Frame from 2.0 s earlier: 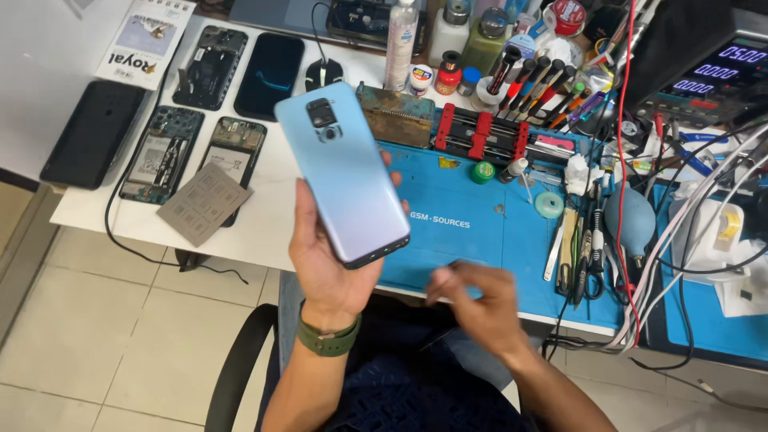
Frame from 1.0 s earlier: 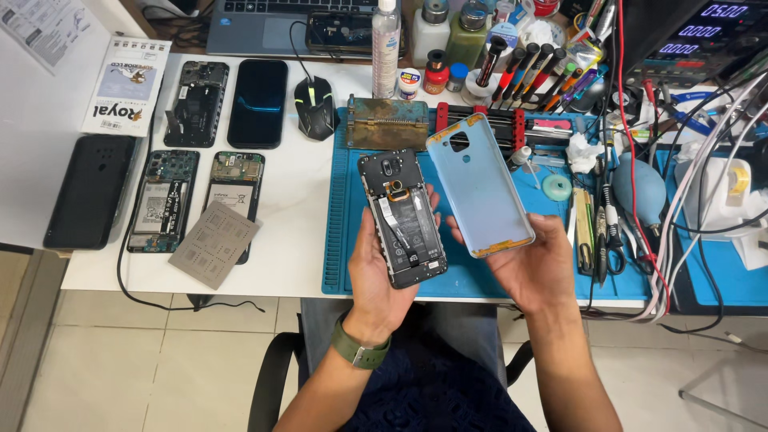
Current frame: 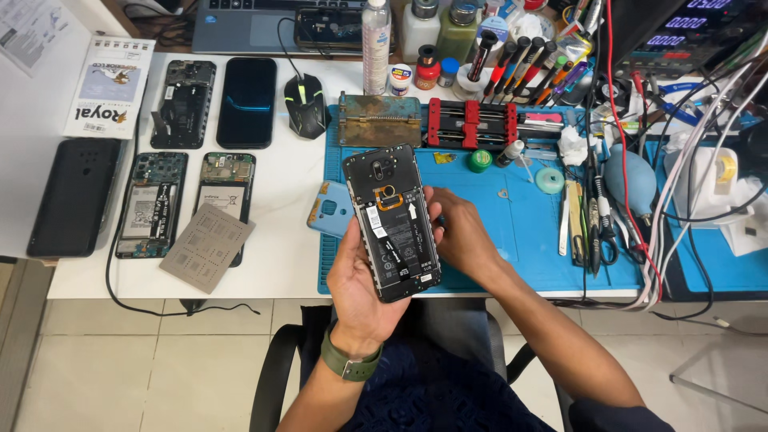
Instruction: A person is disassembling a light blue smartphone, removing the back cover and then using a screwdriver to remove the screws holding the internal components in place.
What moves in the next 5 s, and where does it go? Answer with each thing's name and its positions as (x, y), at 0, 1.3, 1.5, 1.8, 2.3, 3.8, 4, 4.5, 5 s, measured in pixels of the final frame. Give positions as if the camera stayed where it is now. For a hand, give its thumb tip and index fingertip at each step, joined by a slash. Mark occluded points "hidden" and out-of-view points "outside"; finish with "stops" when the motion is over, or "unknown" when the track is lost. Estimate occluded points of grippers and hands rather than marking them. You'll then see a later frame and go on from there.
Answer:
light blue phone back cover: (342, 211) (369, 203) (369, 203) (375, 197) stops
black smartphone body: (392, 222) (440, 262) (442, 256) stops
red-handled precision screwdriver: hidden hidden hidden (634, 227) (651, 243) (622, 238) (476, 222) (458, 214) (437, 213)
left hand: (356, 217)/(392, 185) (436, 294)/(384, 239) (439, 293)/(387, 235) (433, 289)/(396, 229) (419, 287)/(391, 220) (421, 276)/(414, 231) (429, 281)/(421, 227) (427, 280)/(415, 221) (415, 267)/(407, 230)
right hand: (424, 212)/(425, 220) (624, 222)/(622, 213) (632, 225)/(623, 214) (614, 223)/(615, 207) (647, 244)/(632, 235) (631, 235)/(626, 234) (480, 215)/(475, 188) (453, 208)/(444, 180) (440, 209)/(427, 184)

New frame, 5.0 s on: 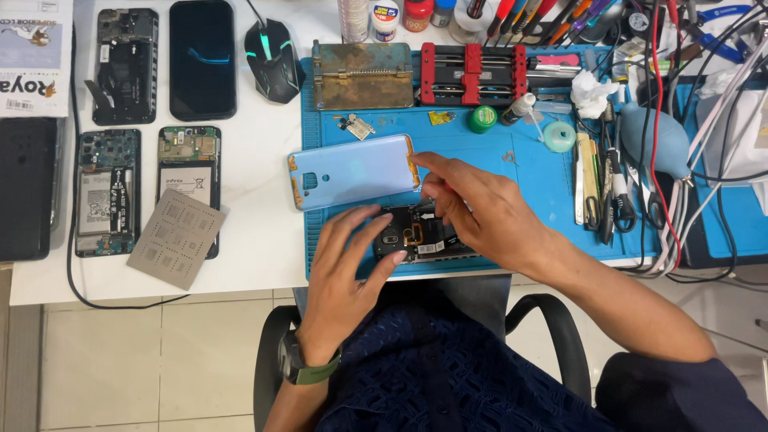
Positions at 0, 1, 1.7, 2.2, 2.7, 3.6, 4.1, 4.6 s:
light blue phone back cover: (354, 173) (354, 173) (354, 173) (354, 173) (354, 173) (369, 173) (429, 165) (433, 165)
red-handled precision screwdriver: (430, 192) hidden hidden hidden (414, 202) (498, 152) (504, 147) (495, 166)
left hand: (406, 253)/(395, 213) (419, 261)/(399, 217) (329, 245)/(321, 242) (374, 315)/(386, 329) (400, 212)/(399, 211) (368, 193)/(373, 200) (441, 187)/(433, 180) (437, 159)/(433, 162)
right hand: (432, 187)/(417, 158) (402, 203)/(404, 178) (405, 186)/(399, 166) (411, 198)/(410, 174) (408, 186)/(404, 174) (503, 152)/(490, 143) (513, 144)/(501, 142) (495, 165)/(488, 168)

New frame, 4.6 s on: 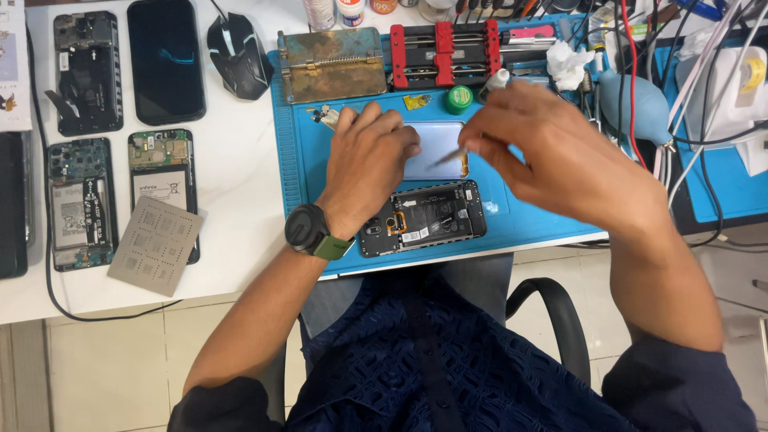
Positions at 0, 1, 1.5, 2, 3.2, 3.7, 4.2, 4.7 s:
black smartphone body: (421, 218) (436, 217) (457, 213) stops
red-handled precision screwdriver: (468, 148) (463, 197) (450, 190) hidden hidden hidden (426, 191) (439, 144)
left hand: (415, 145)/(411, 148) (400, 256)/(380, 180) (425, 248)/(397, 186) (423, 248)/(394, 190) (414, 253)/(395, 201) (421, 252)/(392, 197) (424, 254)/(390, 184) (409, 197)/(398, 162)
right hand: (468, 146)/(462, 150) (464, 202)/(455, 195) (451, 190)/(452, 189) (422, 195)/(413, 180) (412, 195)/(414, 184) (406, 201)/(406, 182) (426, 191)/(432, 193) (441, 144)/(438, 147)

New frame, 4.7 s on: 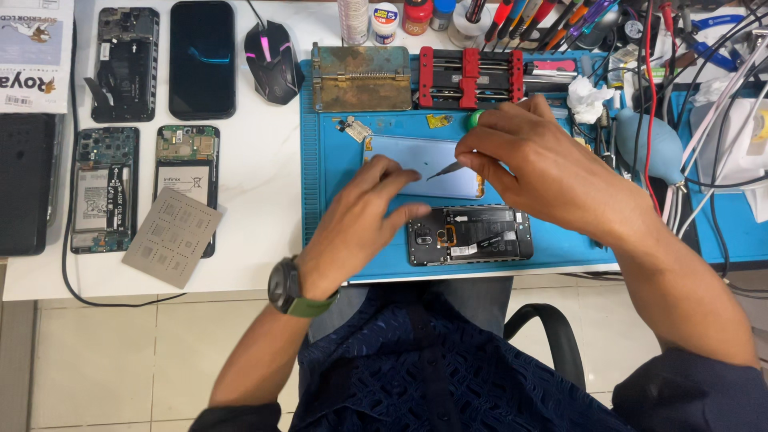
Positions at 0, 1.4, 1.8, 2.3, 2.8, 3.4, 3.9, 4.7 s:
red-handled precision screwdriver: (463, 163) (444, 195) hidden hidden hidden (447, 197) (469, 174) (451, 189)
left hand: (428, 212)/(419, 177) (418, 219)/(419, 208) (416, 220)/(415, 212) (416, 221)/(416, 212) (418, 217)/(415, 210) (423, 212)/(417, 207) (418, 191)/(411, 190) (394, 194)/(402, 184)
right hand: (465, 164)/(461, 166) (442, 187)/(440, 185) (420, 208)/(414, 180) (424, 200)/(426, 184) (427, 201)/(435, 190) (446, 194)/(446, 194) (467, 176)/(466, 177) (452, 188)/(449, 190)

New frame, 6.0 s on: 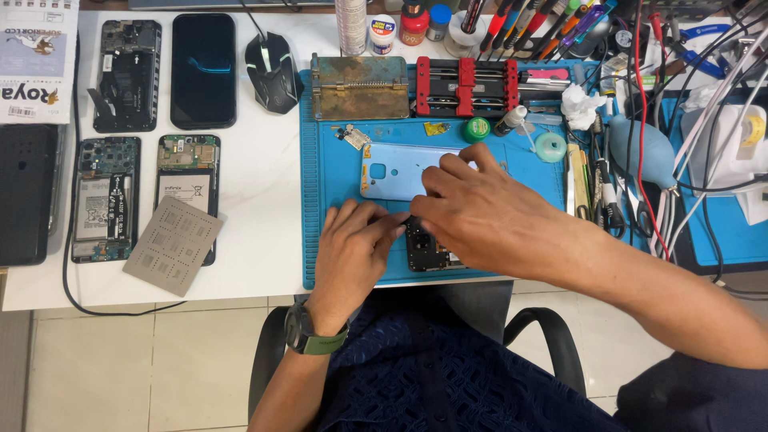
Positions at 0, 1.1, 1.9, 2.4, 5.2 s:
left hand: (399, 227)/(408, 214) (404, 226)/(406, 221) (398, 219)/(396, 220) (416, 170)/(411, 175) unknown
right hand: (421, 223)/(431, 216) (425, 207)/(443, 214) (429, 212)/(449, 220) (434, 210)/(451, 215) (424, 221)/(426, 210)

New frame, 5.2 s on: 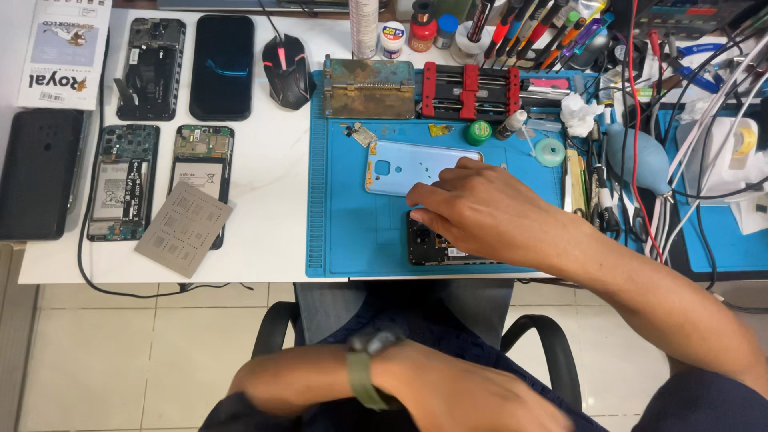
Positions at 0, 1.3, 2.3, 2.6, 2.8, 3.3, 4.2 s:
right hand: (417, 219)/(420, 209) (415, 219)/(419, 204) (451, 226)/(457, 231) (447, 229)/(453, 233) (448, 234)/(451, 235) (443, 234)/(448, 233) (432, 241)/(418, 232)

